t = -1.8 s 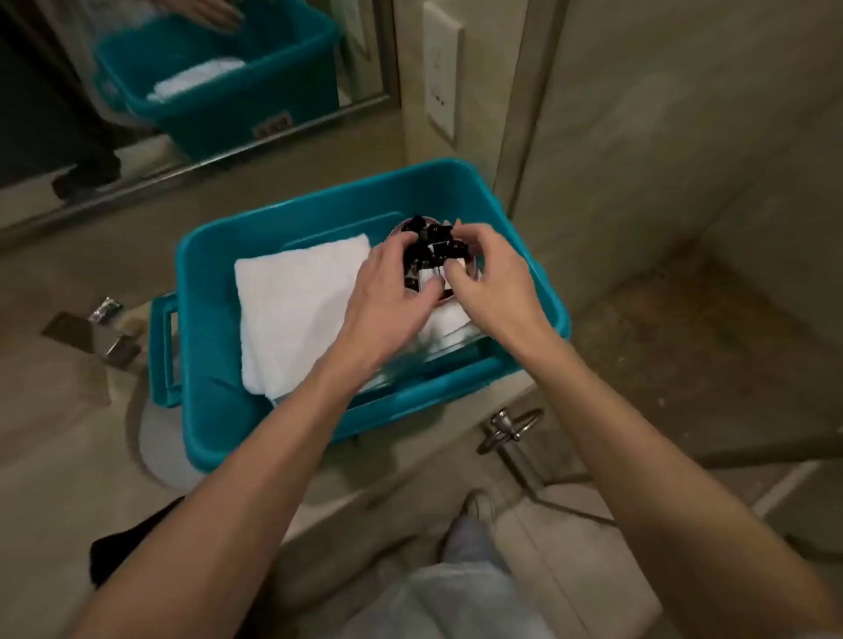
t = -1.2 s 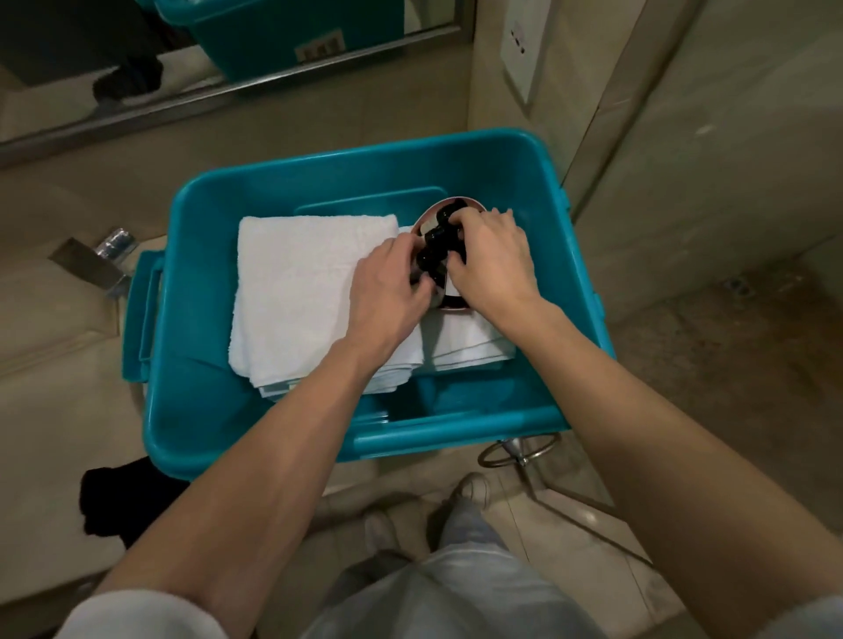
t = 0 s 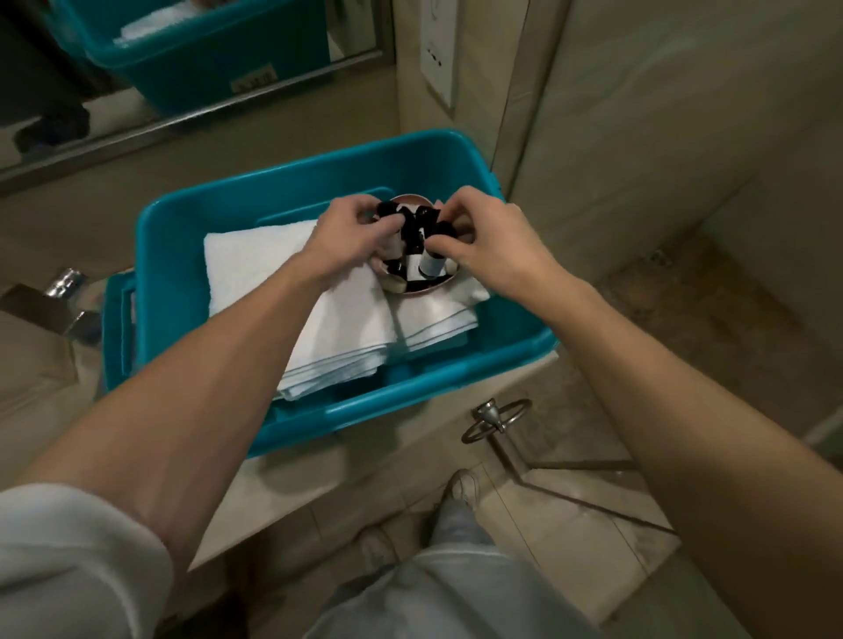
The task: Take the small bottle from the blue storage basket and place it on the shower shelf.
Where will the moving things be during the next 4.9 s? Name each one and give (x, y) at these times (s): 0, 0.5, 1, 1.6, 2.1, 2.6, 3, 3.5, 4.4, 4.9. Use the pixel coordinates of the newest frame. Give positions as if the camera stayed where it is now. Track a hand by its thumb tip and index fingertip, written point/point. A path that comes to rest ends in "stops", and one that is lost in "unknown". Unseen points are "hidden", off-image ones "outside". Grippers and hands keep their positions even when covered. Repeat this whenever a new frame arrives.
small dark bottle with beige label: (390, 233) (391, 242) outside hidden hidden outside outside outside outside outside
small dark bottle with white label: (433, 253) (457, 276) hidden hidden hidden hidden hidden outside outside outside
left hand: (404, 217)/(397, 224) (402, 176)/(422, 203) outside unknown
right hand: (424, 241)/(444, 225) (500, 214)/(505, 207) unknown

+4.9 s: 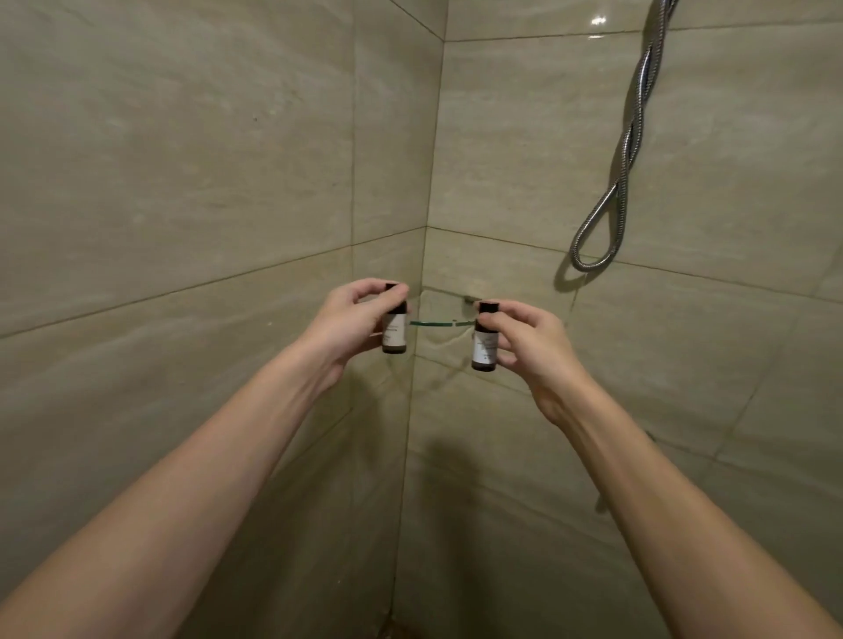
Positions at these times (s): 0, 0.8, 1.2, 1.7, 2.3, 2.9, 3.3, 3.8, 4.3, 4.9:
small dark bottle with beige label: (395, 321) (423, 291) (419, 285) (416, 283) (418, 280) (418, 279) (418, 278) (423, 280) (423, 280) hidden
small dark bottle with white label: (486, 339) (456, 294) (445, 289) (444, 288) (437, 284) (436, 282) (436, 282) (441, 285) (441, 285) hidden
left hand: (409, 289)/(407, 293) (434, 263)/(435, 264) (428, 260)/(430, 261) (432, 284)/(424, 271) (435, 283)/(422, 276) (438, 282)/(422, 276) (431, 282)/(418, 276) (452, 298)/(450, 288) (472, 511)/(479, 498) outside
right hand: (481, 318)/(477, 307) (456, 272)/(458, 268) (444, 267)/(450, 262) (448, 280)/(451, 275) (442, 286)/(454, 290) (441, 283)/(454, 289) (444, 286)/(457, 295) (488, 295)/(486, 296) (580, 548)/(578, 542) outside

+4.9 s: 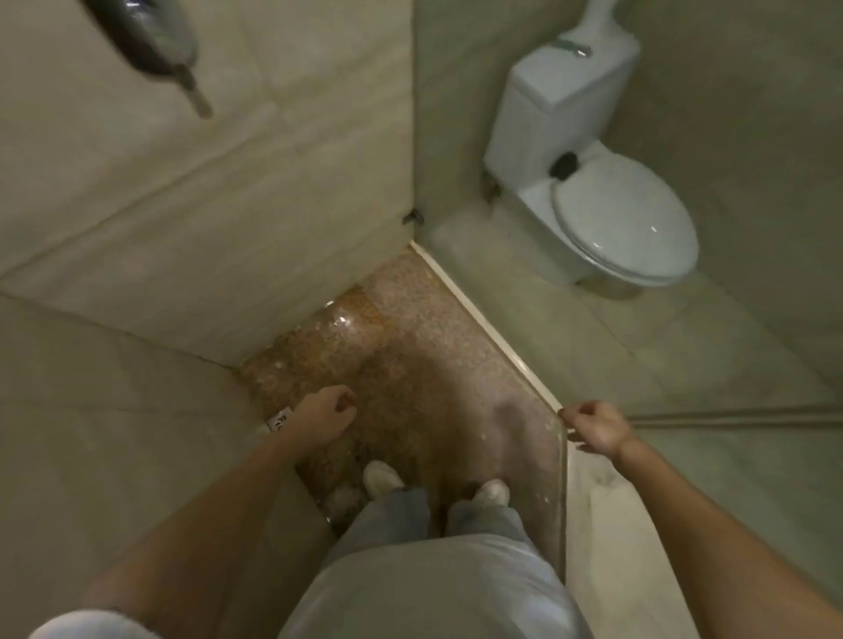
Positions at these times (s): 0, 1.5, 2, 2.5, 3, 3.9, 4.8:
left hand: (355, 408)/(354, 402) (727, 508)/(720, 503) outside outside outside unknown
right hand: (567, 420)/(567, 428) outside outside outside outside unknown

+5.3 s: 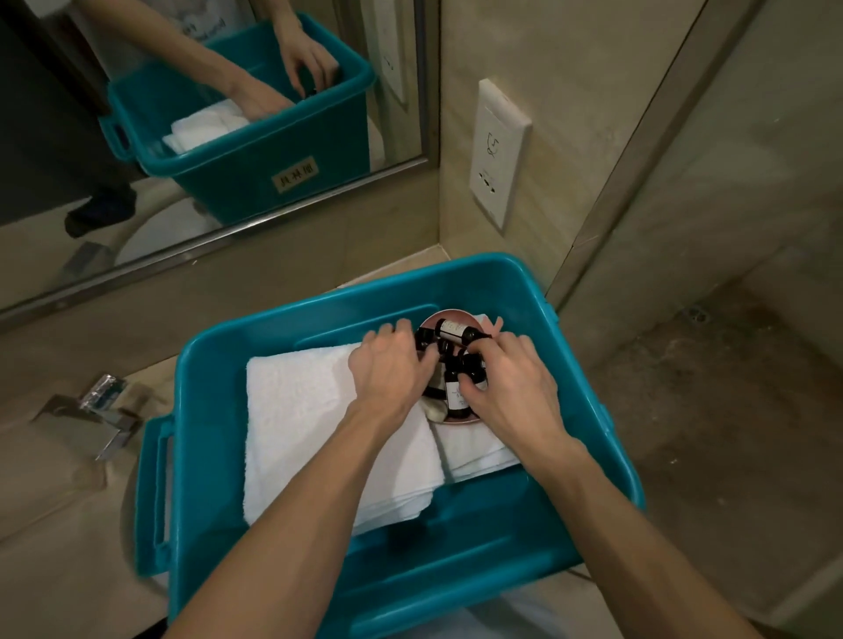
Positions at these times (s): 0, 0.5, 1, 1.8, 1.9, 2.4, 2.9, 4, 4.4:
small dark bottle with beige label: (437, 369) (437, 369) (438, 358) (407, 359) (398, 370) (475, 524) hidden hidden hidden
small dark bottle with white label: (456, 390) (456, 390) (458, 391) (465, 378) (465, 386) (590, 627) hidden hidden hidden
left hand: (434, 339)/(408, 338) (427, 335)/(410, 342) (445, 366)/(426, 329) (392, 341)/(399, 326) (388, 347)/(396, 327) (501, 511)/(521, 467) unknown
right hand: (463, 376)/(475, 359) (469, 363)/(473, 354) (471, 364)/(470, 357) (470, 355)/(477, 340) (473, 359)/(479, 346) (604, 583)/(635, 566) unknown

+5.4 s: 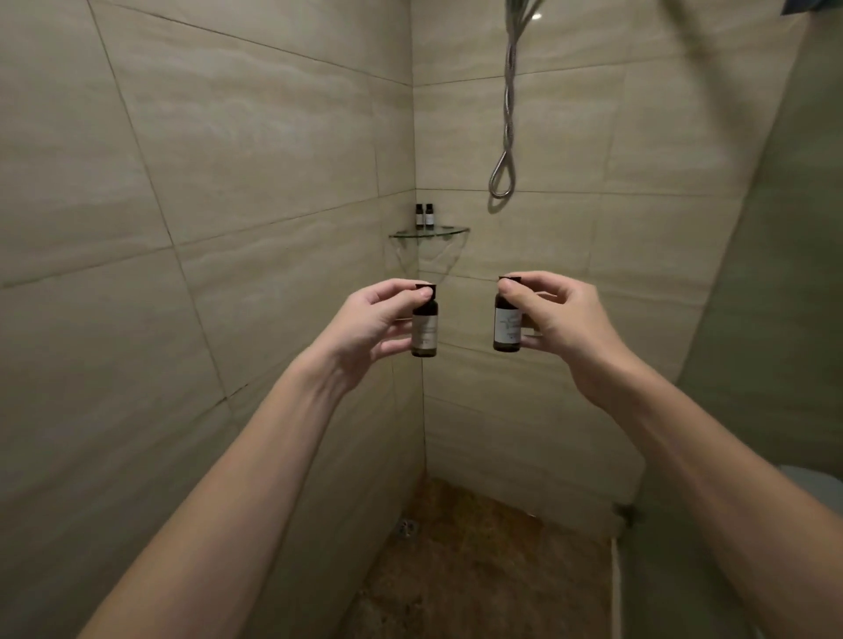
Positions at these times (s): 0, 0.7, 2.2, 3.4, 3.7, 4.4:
small dark bottle with beige label: (424, 324) (399, 225) (420, 220) (416, 215) stops
small dark bottle with white label: (507, 318) (436, 222) (428, 215) stops
left hand: (430, 297)/(432, 291) (398, 208)/(403, 207) (418, 208)/(419, 208) (417, 220)/(412, 210) stops
right hand: (502, 283)/(500, 282) (433, 202)/(435, 203) (423, 205)/(426, 205) (423, 222)/(428, 219) stops

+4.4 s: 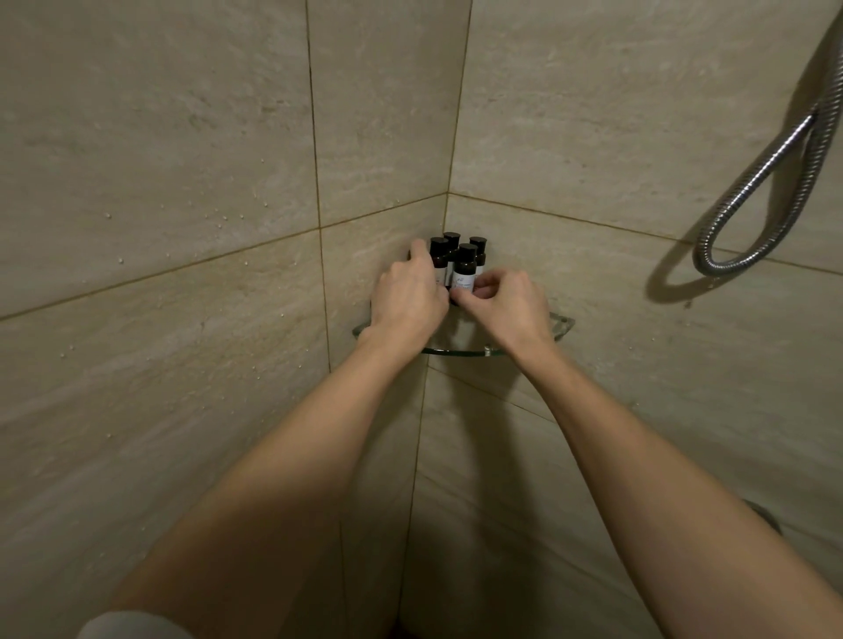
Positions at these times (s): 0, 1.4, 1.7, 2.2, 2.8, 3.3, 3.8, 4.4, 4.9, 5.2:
left hand: (436, 281)/(423, 256) outside outside outside unknown
right hand: (455, 285)/(471, 285) outside outside unknown

